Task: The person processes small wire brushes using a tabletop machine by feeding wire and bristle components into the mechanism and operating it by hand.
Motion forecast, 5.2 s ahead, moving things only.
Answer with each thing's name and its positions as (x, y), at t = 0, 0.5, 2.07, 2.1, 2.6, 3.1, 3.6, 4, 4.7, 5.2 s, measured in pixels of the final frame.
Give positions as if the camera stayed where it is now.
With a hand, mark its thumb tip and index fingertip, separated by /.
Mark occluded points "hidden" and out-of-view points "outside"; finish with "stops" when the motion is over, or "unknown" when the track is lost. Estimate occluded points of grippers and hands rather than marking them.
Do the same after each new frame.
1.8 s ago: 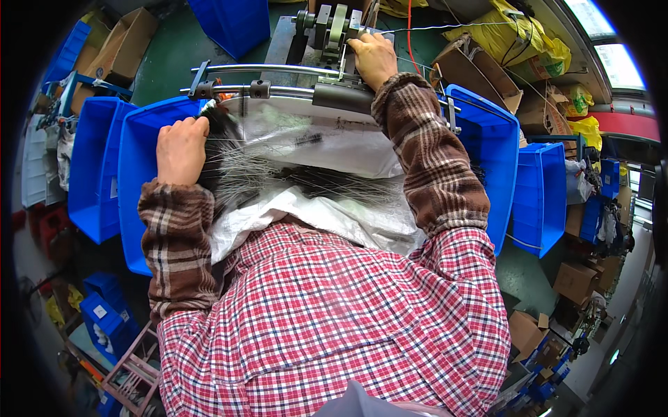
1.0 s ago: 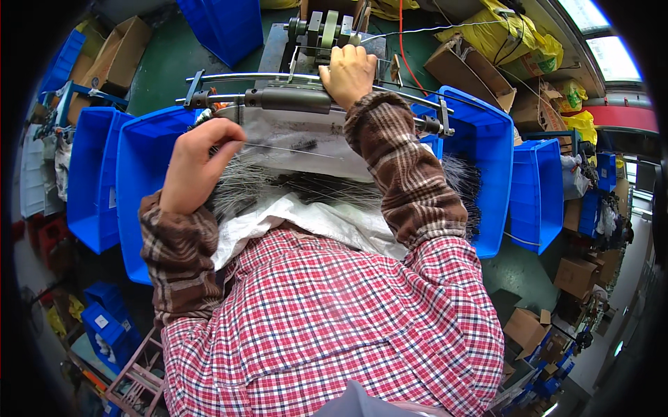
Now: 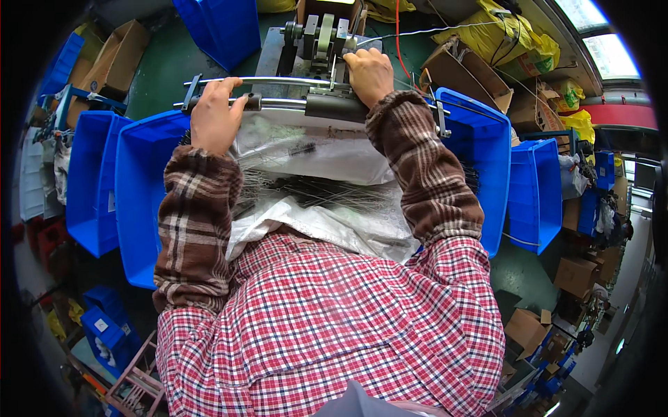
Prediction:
thin wire brush: (402, 79) (403, 73) (354, 57) (360, 58) hidden hidden hidden hidden hidden hidden
thin wire brush: hidden hidden (248, 119) (253, 120) (315, 99) (401, 75) (400, 70) (355, 58) (355, 58) hidden
thin wire brush: hidden hidden hidden hidden hidden hidden hidden (290, 151) (271, 140) (325, 137)
left hand: (242, 97)/(239, 79) (234, 107)/(230, 102) (211, 106)/(212, 99) (217, 105)/(218, 97) (302, 95)/(305, 88) (257, 144)/(264, 140) (261, 142)/(266, 140) (270, 140)/(280, 134) (316, 180)/(324, 175) (350, 195)/(350, 193)
right hand: (350, 65)/(345, 61) (349, 60)/(342, 58) (357, 70)/(366, 66) (364, 67)/(370, 65) (323, 111)/(317, 96) (349, 62)/(345, 60) (346, 62)/(340, 57) (354, 79)/(370, 67) (367, 66)/(370, 65) (336, 137)/(327, 122)

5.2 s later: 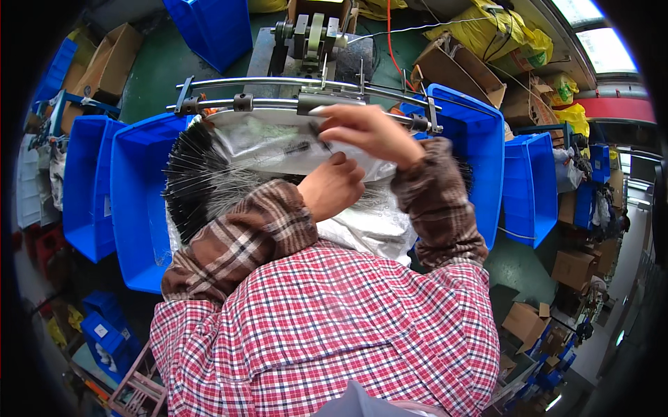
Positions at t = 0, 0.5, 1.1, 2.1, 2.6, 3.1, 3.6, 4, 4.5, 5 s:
sliding metal machine carriage: (330, 103) (330, 103) (330, 103) (330, 108) (330, 103) (330, 103) (332, 107) (287, 103) (332, 106) (332, 106)
thin wire brush: (319, 136) (396, 78) (394, 68) (352, 57) hidden hidden hidden hidden hidden hidden
thin wire brush: (297, 147) hidden hidden (275, 122) (305, 107) (397, 72) (350, 57) (312, 52) (357, 55) hidden
thin wire brush: hidden hidden hidden hidden hidden hidden hidden (234, 142) (266, 124) (332, 69)
left hand: (345, 193)/(345, 191) (306, 151)/(311, 145) (293, 134)/(304, 120) (257, 105)/(264, 99) (291, 109)/(299, 101) (225, 150)/(222, 134) (221, 145)/(220, 142) (210, 123)/(214, 112) (221, 107)/(219, 100) (264, 149)/(264, 111)
right hand: (330, 135)/(321, 120) (341, 62)/(335, 55) (340, 59)/(332, 53) (361, 62)/(363, 57) (315, 112)/(308, 99) (342, 63)/(338, 59) (347, 76)/(362, 62) (315, 73)/(330, 62) (375, 62)/(377, 59) (335, 79)/(331, 76)

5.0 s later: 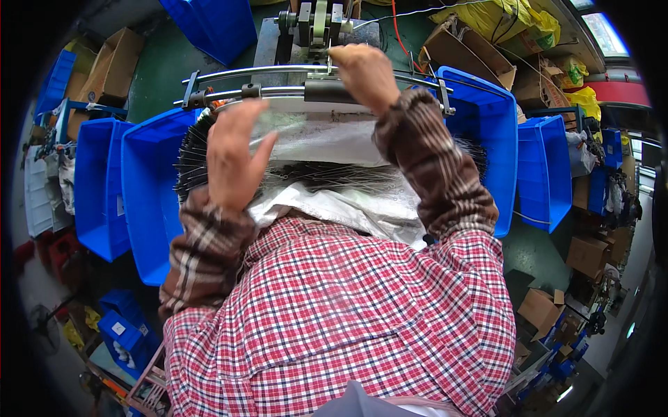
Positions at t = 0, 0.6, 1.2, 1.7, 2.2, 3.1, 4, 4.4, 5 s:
sliding metal machine carriage: (334, 92) (334, 92) (334, 92) (337, 92) (286, 90) (334, 86) (335, 91) (302, 91) (331, 89)
thin wire brush: (332, 54) (401, 51) (403, 51) (346, 41) (305, 39) hidden hidden hidden hidden
thin wire brush: hidden hidden hidden (218, 157) (270, 140) (295, 93) (343, 39) (318, 38) (365, 41)
left hand: (268, 139)/(265, 101) (227, 168)/(233, 158) (186, 172)/(181, 161) (177, 160)/(177, 155) (216, 142)/(217, 134) (283, 106)/(284, 94) (210, 164)/(205, 155) (199, 159)/(195, 158) (171, 158)/(170, 153)
right hand: (336, 65)/(331, 62) (345, 45)/(338, 40) (345, 44)/(339, 42) (345, 52)/(349, 37) (315, 57)/(330, 46) (313, 96)/(305, 86) (344, 52)/(349, 41) (322, 58)/(337, 47) (385, 48)/(385, 48)

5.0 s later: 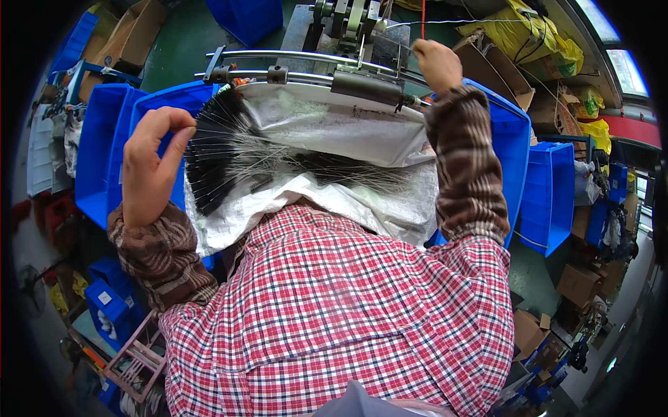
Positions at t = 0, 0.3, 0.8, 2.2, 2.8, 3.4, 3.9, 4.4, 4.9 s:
sliding metal machine carriage: (366, 88) (366, 88) (366, 88) (356, 86) (356, 87) (356, 87) (350, 85) (354, 85) (358, 84)
thin wire brush: (235, 132) (313, 93) (431, 60) (380, 38) hidden hidden hidden hidden hidden
thin wire brush: hidden hidden hidden (292, 113) (357, 50) (423, 52) (370, 37) (372, 36) hidden
thin wire brush: hidden hidden hidden hidden hidden hidden (229, 148) (218, 136) (306, 107)
left hand: (186, 129)/(186, 124) (295, 97)/(293, 91) (253, 129)/(254, 114) (239, 95)/(239, 82) (282, 92)/(281, 70) (199, 143)/(195, 134) (193, 151)/(189, 149) (180, 148)/(178, 143) (281, 109)/(280, 100)
right hand: (416, 53)/(415, 52) (335, 108)/(329, 91) (377, 42)/(370, 39) (388, 46)/(393, 45) (361, 61)/(353, 54) (370, 41)/(363, 36) (367, 57)/(387, 48) (385, 44)/(394, 44) (335, 120)/(331, 101)

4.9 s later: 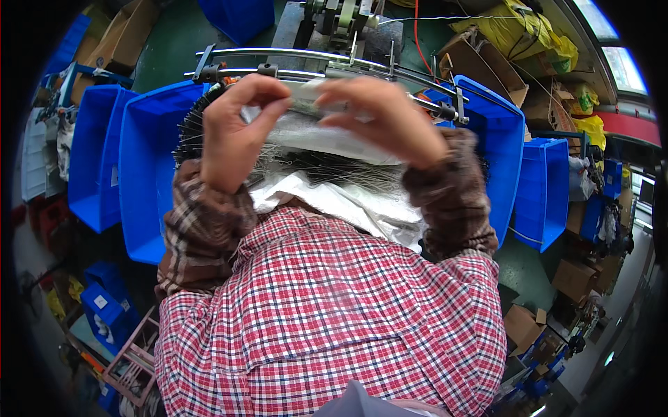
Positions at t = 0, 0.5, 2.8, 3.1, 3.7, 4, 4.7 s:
sliding metal machine carriage: (355, 75) (355, 75) (355, 75) (355, 75) (352, 87) (311, 80) (360, 86)
thin wire brush: (305, 103) (370, 30) (431, 59) (421, 52) (372, 38) (334, 32) hidden
thin wire brush: hidden hidden hidden hidden (216, 116) (210, 109) (319, 128)
left hand: (279, 105)/(278, 95) (90, 170)/(80, 144) unknown
right hand: (333, 116)/(329, 98) (368, 36)/(369, 32) (375, 39)/(370, 36) (367, 41)/(360, 33) (368, 60)/(385, 48) (343, 54)/(358, 44) (384, 113)/(379, 96)

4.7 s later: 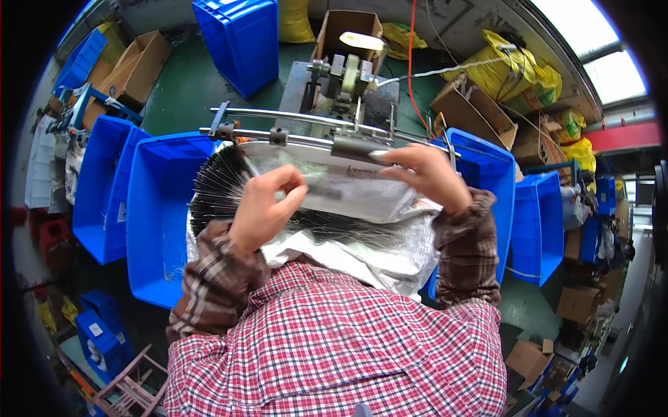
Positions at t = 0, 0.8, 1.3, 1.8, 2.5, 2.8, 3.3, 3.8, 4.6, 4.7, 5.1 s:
sliding metal machine carriage: (360, 150) (360, 150) (358, 151) (344, 147) (355, 148) (355, 148) (360, 151) (313, 143) (359, 147) stops
thin wire brush: (324, 192) (419, 117) (375, 100) (362, 98) hidden hidden hidden hidden hidden hidden hidden
thin wire brush: hidden hidden (232, 207) (296, 200) (341, 130) (421, 118) (370, 101) (336, 92) hidden hidden hidden
thin wire brush: hidden hidden hidden hidden hidden hidden hidden (236, 197) (331, 172) (333, 146) (420, 117)
left hand: (298, 190)/(296, 188) (212, 220)/(209, 209) (190, 213)/(190, 211) (250, 195)/(249, 190) (300, 165)/(301, 152) (211, 205)/(208, 190) (198, 206)/(191, 194) (199, 196)/(196, 198) (314, 168)/(313, 168) (303, 169)/(302, 163) (207, 206)/(201, 195)
right hand: (382, 174)/(377, 158) (369, 102)/(364, 100) (371, 123)/(387, 109) (365, 115)/(376, 107) (353, 141)/(350, 137) (371, 103)/(367, 101) (373, 114)/(380, 97) (341, 115)/(356, 104) (342, 177)/(341, 163) (344, 147)/(343, 140) (366, 101)/(365, 97)

